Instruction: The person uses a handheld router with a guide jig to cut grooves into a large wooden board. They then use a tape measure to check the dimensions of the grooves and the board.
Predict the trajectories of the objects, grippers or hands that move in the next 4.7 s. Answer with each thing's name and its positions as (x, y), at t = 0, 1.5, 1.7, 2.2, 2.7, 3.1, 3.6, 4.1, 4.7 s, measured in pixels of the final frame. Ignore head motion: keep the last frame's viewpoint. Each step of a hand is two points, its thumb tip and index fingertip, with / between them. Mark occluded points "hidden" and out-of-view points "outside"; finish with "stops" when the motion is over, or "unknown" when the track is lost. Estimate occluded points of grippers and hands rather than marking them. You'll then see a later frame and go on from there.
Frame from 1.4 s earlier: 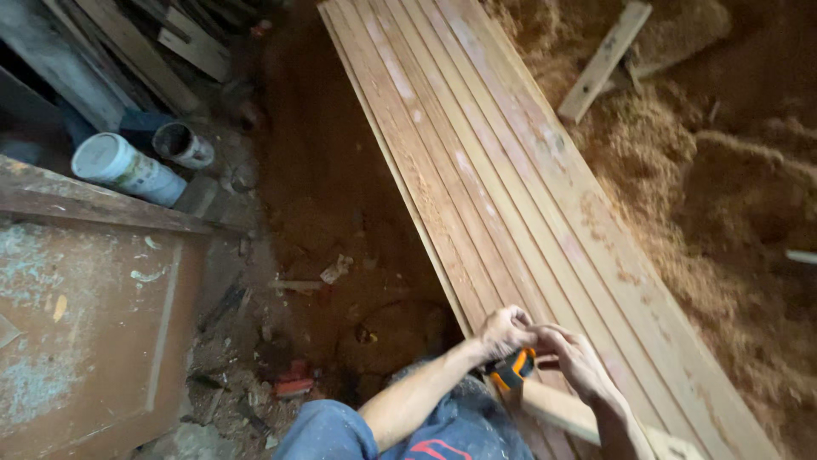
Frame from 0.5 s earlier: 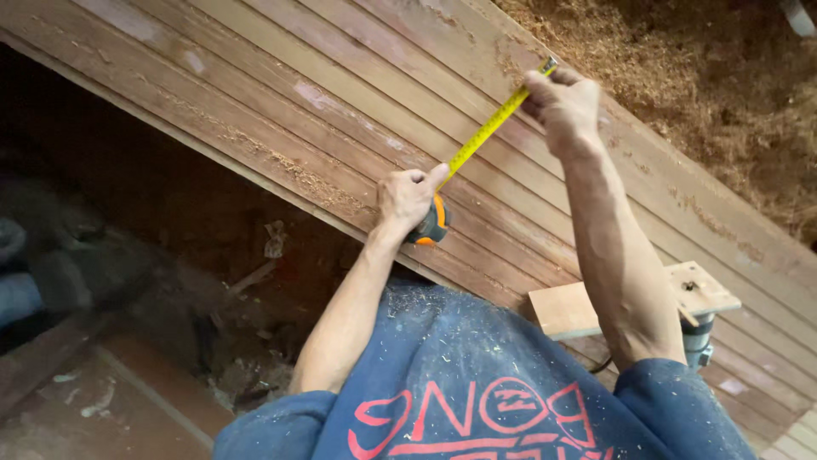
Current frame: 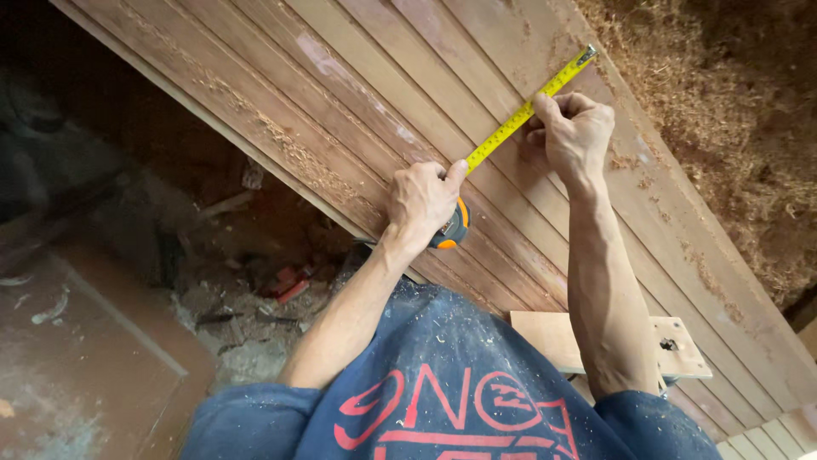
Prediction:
orange and black tape measure: (451, 226) (452, 223) (452, 224) (453, 224) (454, 221) (453, 221) (452, 222) (432, 264) (475, 316)
left hand: (463, 161)/(444, 183) (463, 160)/(444, 187) (463, 161)/(444, 188) (463, 160)/(444, 189) (463, 158)/(444, 190) (463, 159)/(445, 187) (462, 160)/(444, 188) (468, 221)/(428, 207) (506, 266)/(473, 237)
right hand: (539, 93)/(538, 111) (539, 93)/(540, 111) (540, 94)/(540, 111) (540, 94)/(540, 111) (542, 92)/(540, 110) (541, 92)/(541, 110) (540, 92)/(540, 111) (545, 143)/(537, 149) (522, 266)/(515, 260)

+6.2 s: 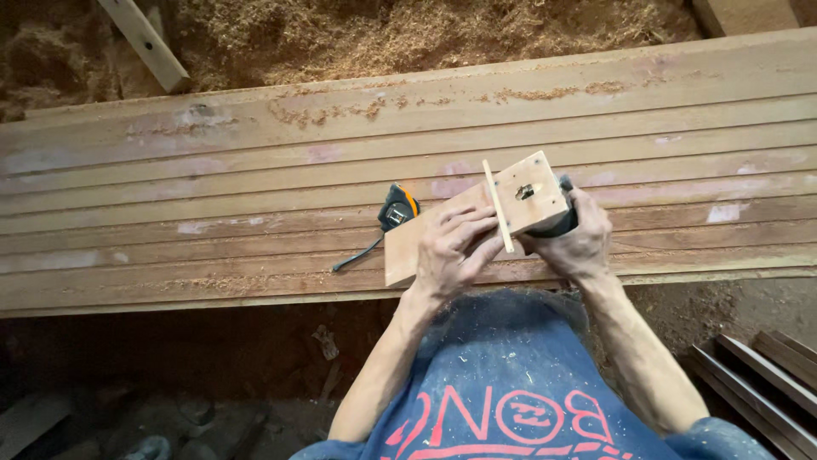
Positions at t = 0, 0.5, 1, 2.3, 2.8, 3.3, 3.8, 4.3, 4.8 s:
handheld router with wooden guide jig: (517, 212) (455, 235) (423, 227) (362, 251) (421, 226) (438, 222) (438, 223) (432, 232) (451, 235)
left hand: (501, 242)/(495, 219) (454, 262)/(447, 241) (440, 268)/(418, 254) (407, 253)/(401, 224) (455, 246)/(458, 233) (469, 244)/(469, 225) (469, 250)/(467, 220) (482, 250)/(465, 212) (454, 261)/(452, 231)
right hand: (517, 232)/(561, 188) (471, 246)/(505, 203) (440, 244)/(458, 210) (421, 283)/(430, 252) (428, 294)/(432, 291) (451, 280)/(451, 280) (453, 270)/(474, 226) (447, 268)/(471, 239) (458, 269)/(481, 236)

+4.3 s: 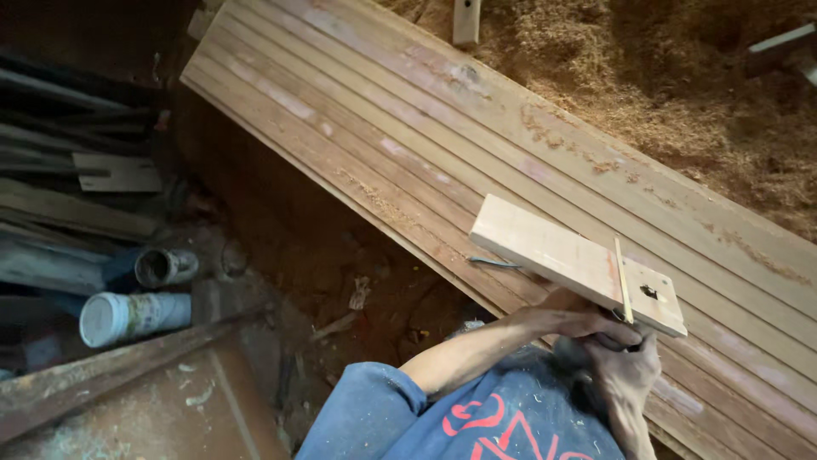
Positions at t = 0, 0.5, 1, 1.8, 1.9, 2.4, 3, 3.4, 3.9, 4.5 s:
orange and black tape measure: (599, 255) (599, 255) (599, 255) (599, 255) (599, 255) (563, 259) (587, 284) (660, 306) (742, 359) (737, 375)
handheld router with wooden guide jig: (620, 302) (622, 319) (633, 328) (641, 319) (658, 306) (696, 296) (697, 311) (789, 355) outside outside
left hand: (636, 345)/(635, 303) (605, 335)/(614, 309) (625, 354)/(625, 332) (634, 338)/(628, 304) (623, 322)/(611, 289) (574, 292)/(567, 245) (593, 301)/(603, 263) (616, 319)/(628, 279) (660, 341)/(672, 298) (666, 355)/(679, 311)
right hand: (584, 333)/(622, 327) (586, 340)/(625, 330) (603, 347)/(654, 342) (618, 328)/(631, 325) (635, 317)/(634, 314) (665, 294)/(671, 302) (680, 290)/(672, 291) (771, 341)/(786, 345) (813, 375)/(815, 380) outside

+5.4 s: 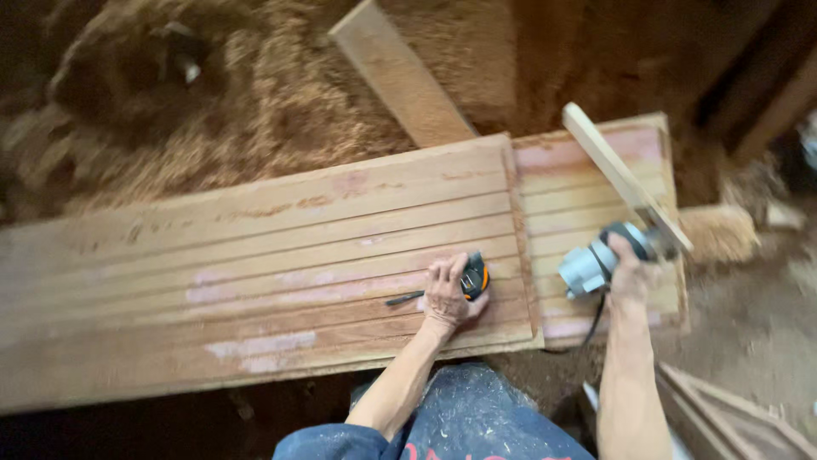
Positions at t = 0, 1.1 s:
left hand: (483, 288)/(464, 252) (421, 391)/(402, 361)
right hand: (614, 237)/(629, 233) (385, 310)/(383, 280)

